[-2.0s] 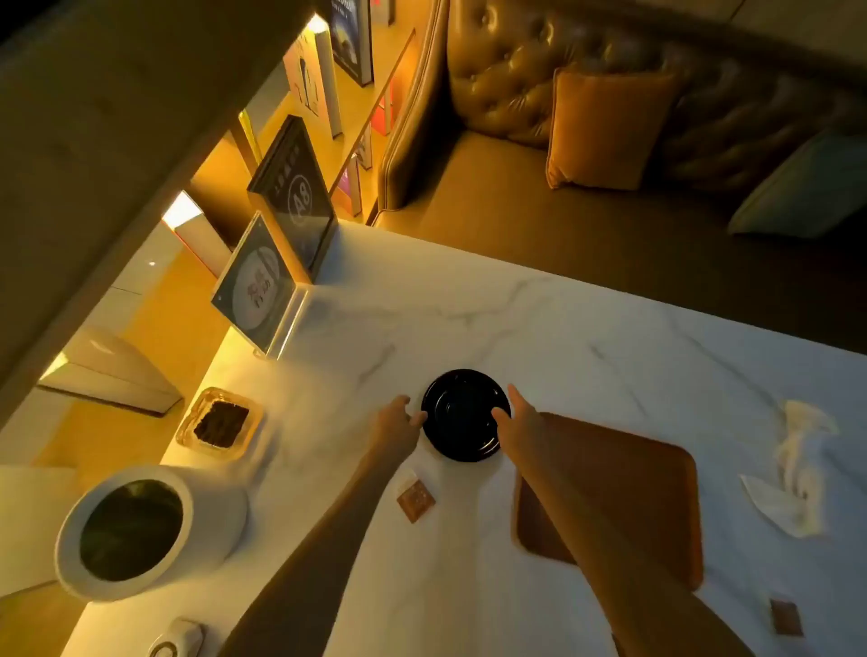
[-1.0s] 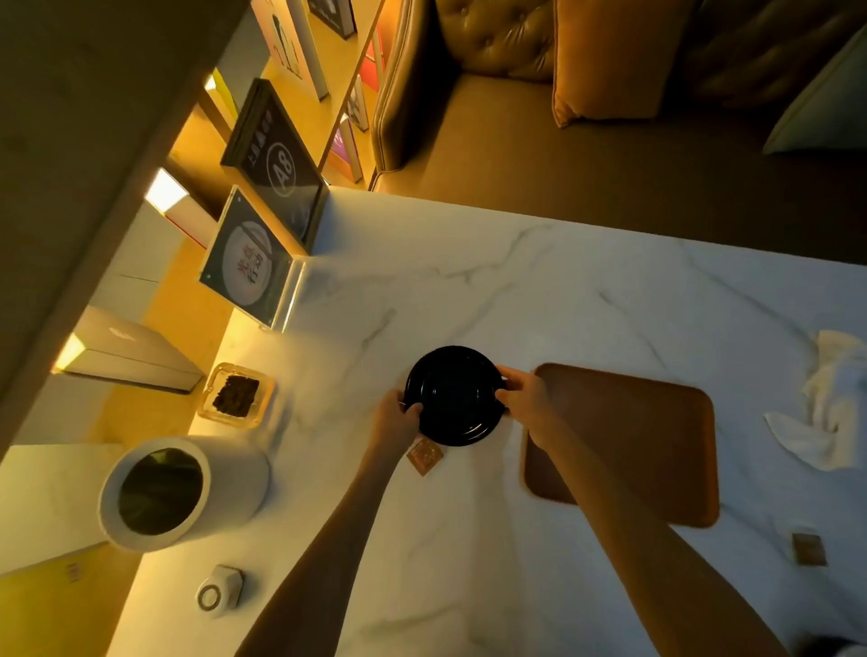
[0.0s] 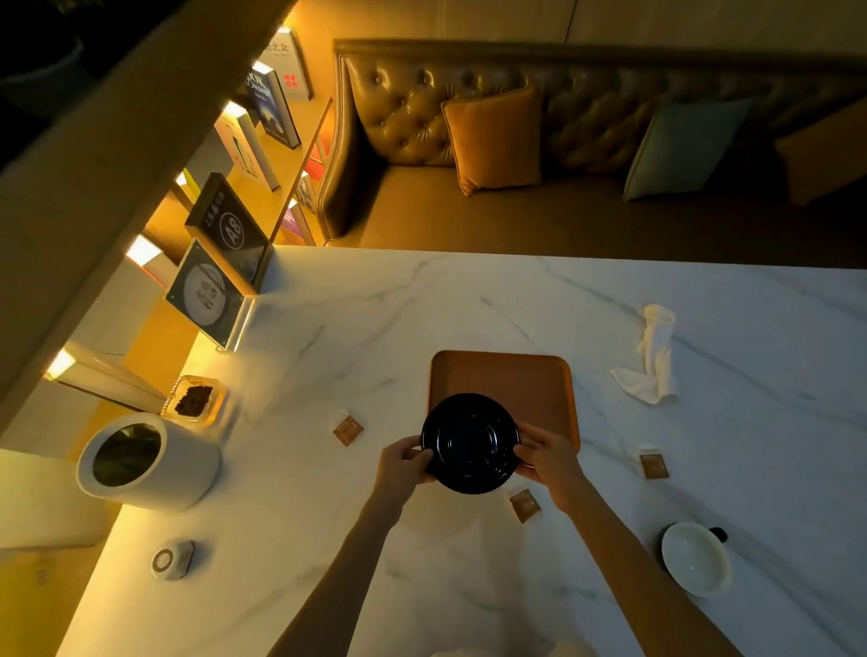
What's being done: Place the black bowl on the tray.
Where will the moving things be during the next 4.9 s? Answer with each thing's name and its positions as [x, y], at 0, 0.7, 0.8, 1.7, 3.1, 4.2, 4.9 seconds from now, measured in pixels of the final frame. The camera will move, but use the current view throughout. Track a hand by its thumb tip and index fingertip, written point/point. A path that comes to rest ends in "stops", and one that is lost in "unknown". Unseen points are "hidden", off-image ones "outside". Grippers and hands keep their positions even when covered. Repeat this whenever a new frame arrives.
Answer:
shallow black bowl: [470, 443] [468, 423] [467, 418] [465, 396] stops
left hand: [427, 454]/[433, 442] [426, 431]/[429, 423] [426, 426]/[429, 420] [434, 405]/[430, 394] [435, 448]/[444, 402] stops
right hand: [515, 454]/[509, 427] [509, 437]/[506, 415] [507, 430]/[505, 410] [498, 399]/[496, 390] [496, 424]/[495, 393] [507, 425]/[494, 393] [508, 425]/[495, 392]

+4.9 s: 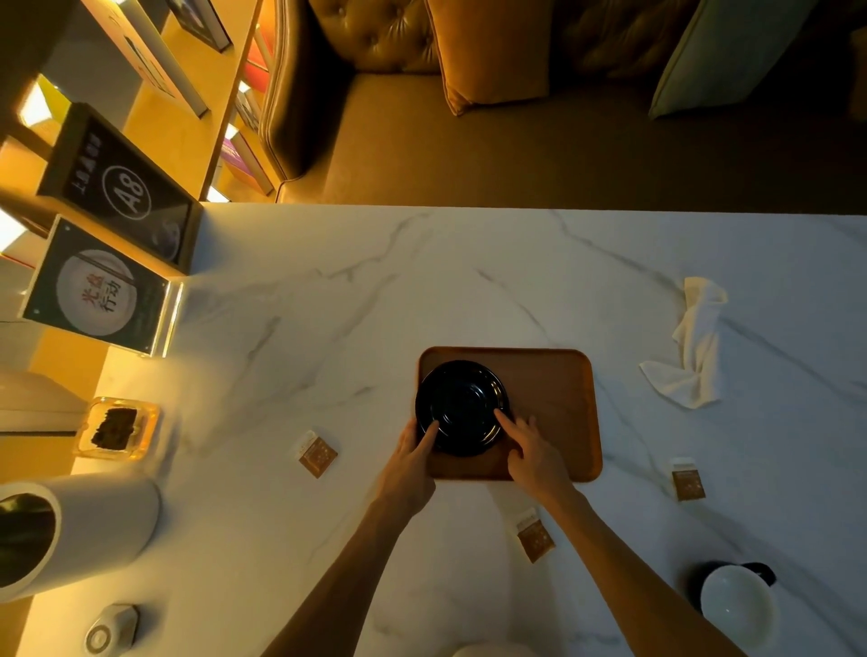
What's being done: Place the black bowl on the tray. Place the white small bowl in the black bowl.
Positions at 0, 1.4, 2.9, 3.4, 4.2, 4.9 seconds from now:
small white bowl with black exterior and handle: [737, 604] [737, 604] [736, 608] [665, 594] [477, 594] [475, 460]
left hand: [421, 471]/[435, 417] [330, 462]/[333, 462] [724, 605]/[704, 571] [648, 625]/[633, 588] [465, 652]/[438, 573] [458, 496]/[452, 450]
right hand: [516, 446]/[499, 404] [398, 456]/[400, 457] [771, 641]/[765, 593] [699, 601]/[684, 547] [508, 618]/[505, 565] [501, 480]/[500, 442]

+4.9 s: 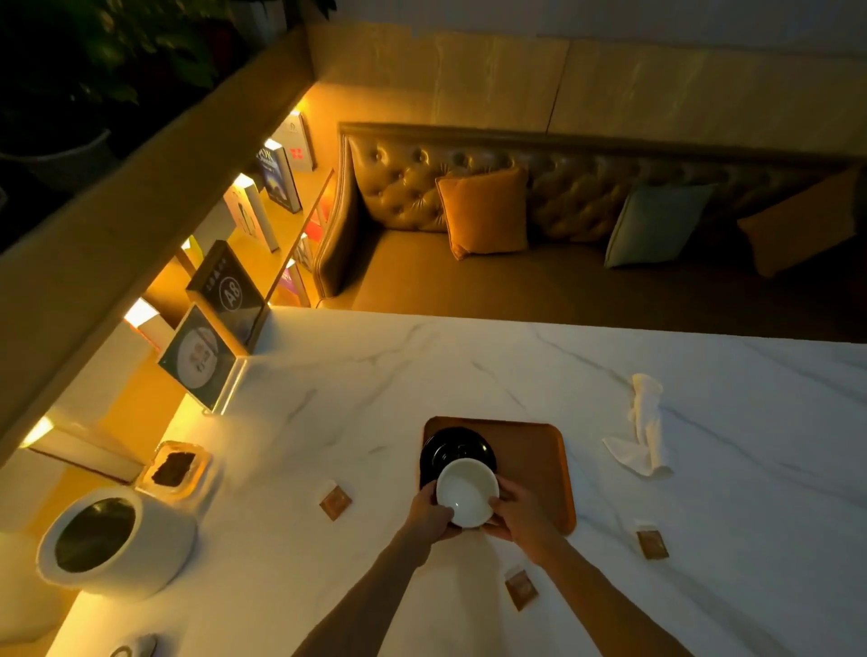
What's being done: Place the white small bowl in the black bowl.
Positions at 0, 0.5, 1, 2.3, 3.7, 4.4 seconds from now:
small white bowl with black exterior and handle: [467, 492] [459, 456] stops
left hand: [453, 517]/[449, 485] [446, 480]/[444, 456] [444, 467]/[438, 454] [439, 465]/[437, 454] [440, 463]/[436, 456] [386, 531]/[391, 530]
right hand: [487, 504]/[487, 480] [475, 469]/[480, 456] [484, 460]/[484, 458] [485, 463]/[482, 462] [486, 462]/[481, 465] [516, 550]/[517, 546]

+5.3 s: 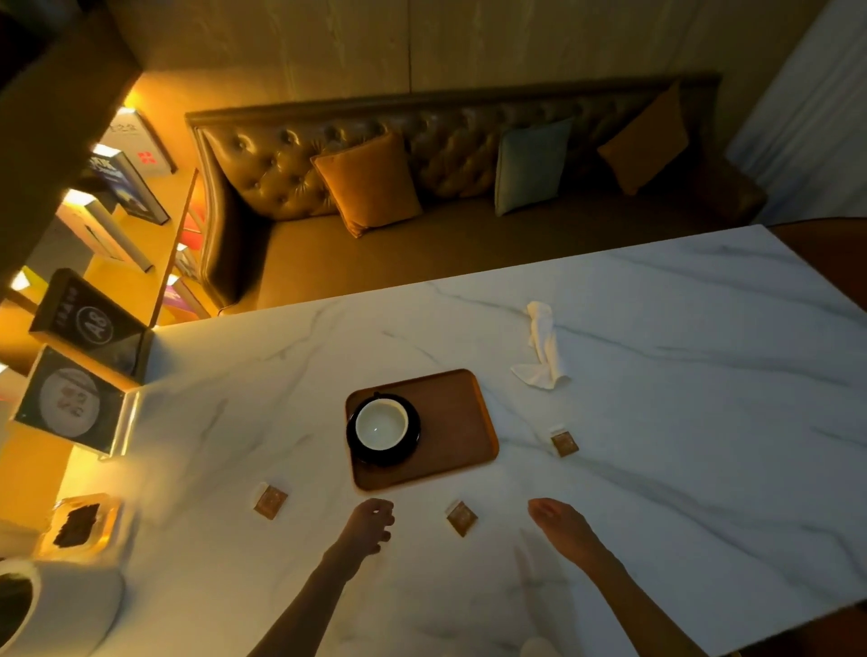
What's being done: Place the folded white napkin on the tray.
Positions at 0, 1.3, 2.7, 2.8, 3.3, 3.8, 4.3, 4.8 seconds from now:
white cloth napkin: [542, 350] [547, 369] [600, 383] [610, 373] [549, 348] [587, 387] [610, 311] [589, 409]
left hand: [387, 514]/[394, 515] [526, 370]/[521, 364] [640, 395]/[625, 374] [607, 397]/[612, 400] [493, 285]/[478, 286] [578, 326]/[589, 317] [665, 345]/[654, 312] [617, 358]/[636, 335]
right hand: [530, 507]/[532, 506] [579, 354]/[570, 350] [617, 293]/[619, 294] [672, 270]/[666, 269] [743, 254]/[734, 247] [666, 328]/[663, 321] [632, 357]/[634, 331] [671, 357]/[637, 305]

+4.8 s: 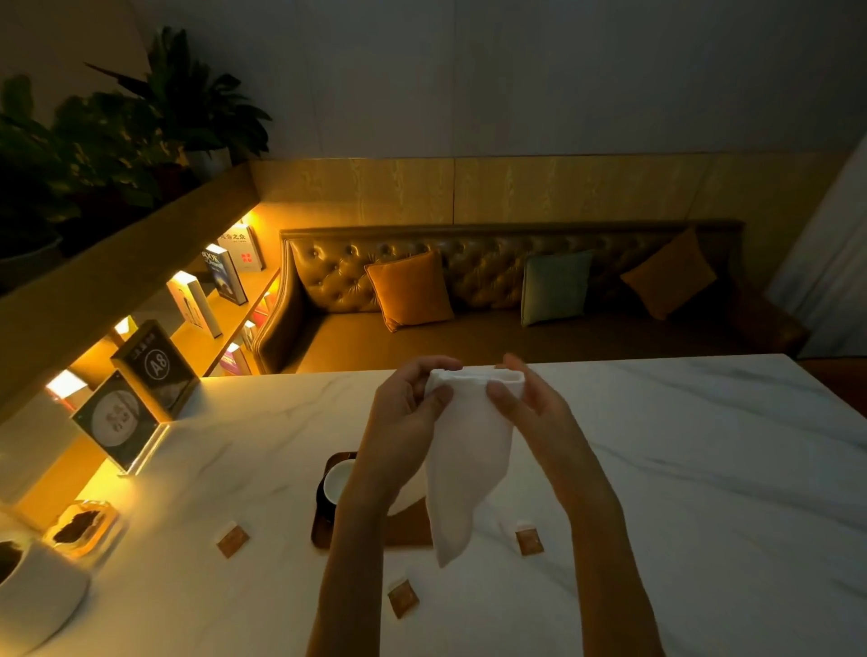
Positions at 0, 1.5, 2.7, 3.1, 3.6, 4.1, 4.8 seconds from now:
white cloth napkin: [469, 447] [473, 325] [524, 421] [544, 421] [574, 424] [525, 502] [538, 437]
left hand: [448, 379]/[456, 359] [394, 376]/[402, 366] [445, 462]/[434, 411] [421, 478]/[431, 451] [436, 472]/[457, 419] [548, 468]/[530, 399] [457, 426]/[460, 426]
right hand: [489, 383]/[493, 353] [521, 230]/[524, 219] [606, 366]/[612, 358] [622, 366]/[623, 359] [653, 367]/[656, 358] [510, 403]/[506, 396] [615, 372]/[612, 364]

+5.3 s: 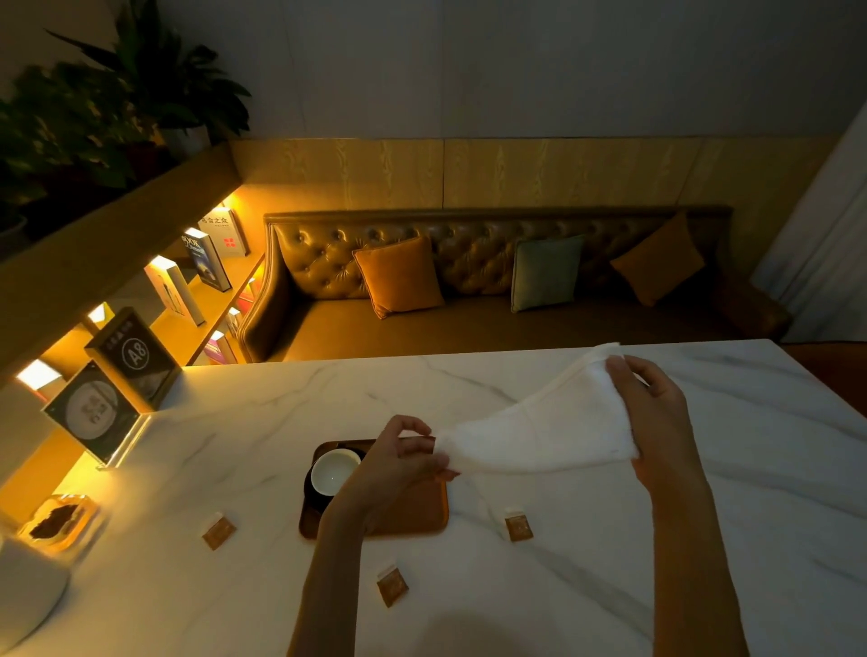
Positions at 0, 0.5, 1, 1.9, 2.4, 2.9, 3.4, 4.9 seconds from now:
white cloth napkin: [549, 424] [541, 403] [502, 387] [498, 425] [495, 432] [493, 434] [500, 424] [487, 413]
left hand: [445, 459]/[433, 437] [428, 447]/[422, 422] [473, 444]/[492, 454] [404, 398]/[411, 416] [405, 384]/[415, 401] [408, 391]/[415, 406] [464, 385]/[471, 394] [446, 389]/[470, 402]
right hand: [615, 360]/[613, 349] [596, 342]/[597, 328] [499, 302]/[496, 289] [589, 368]/[592, 355] [595, 394]/[594, 393] [593, 393]/[591, 391] [531, 387]/[534, 383] [536, 397]/[533, 369]

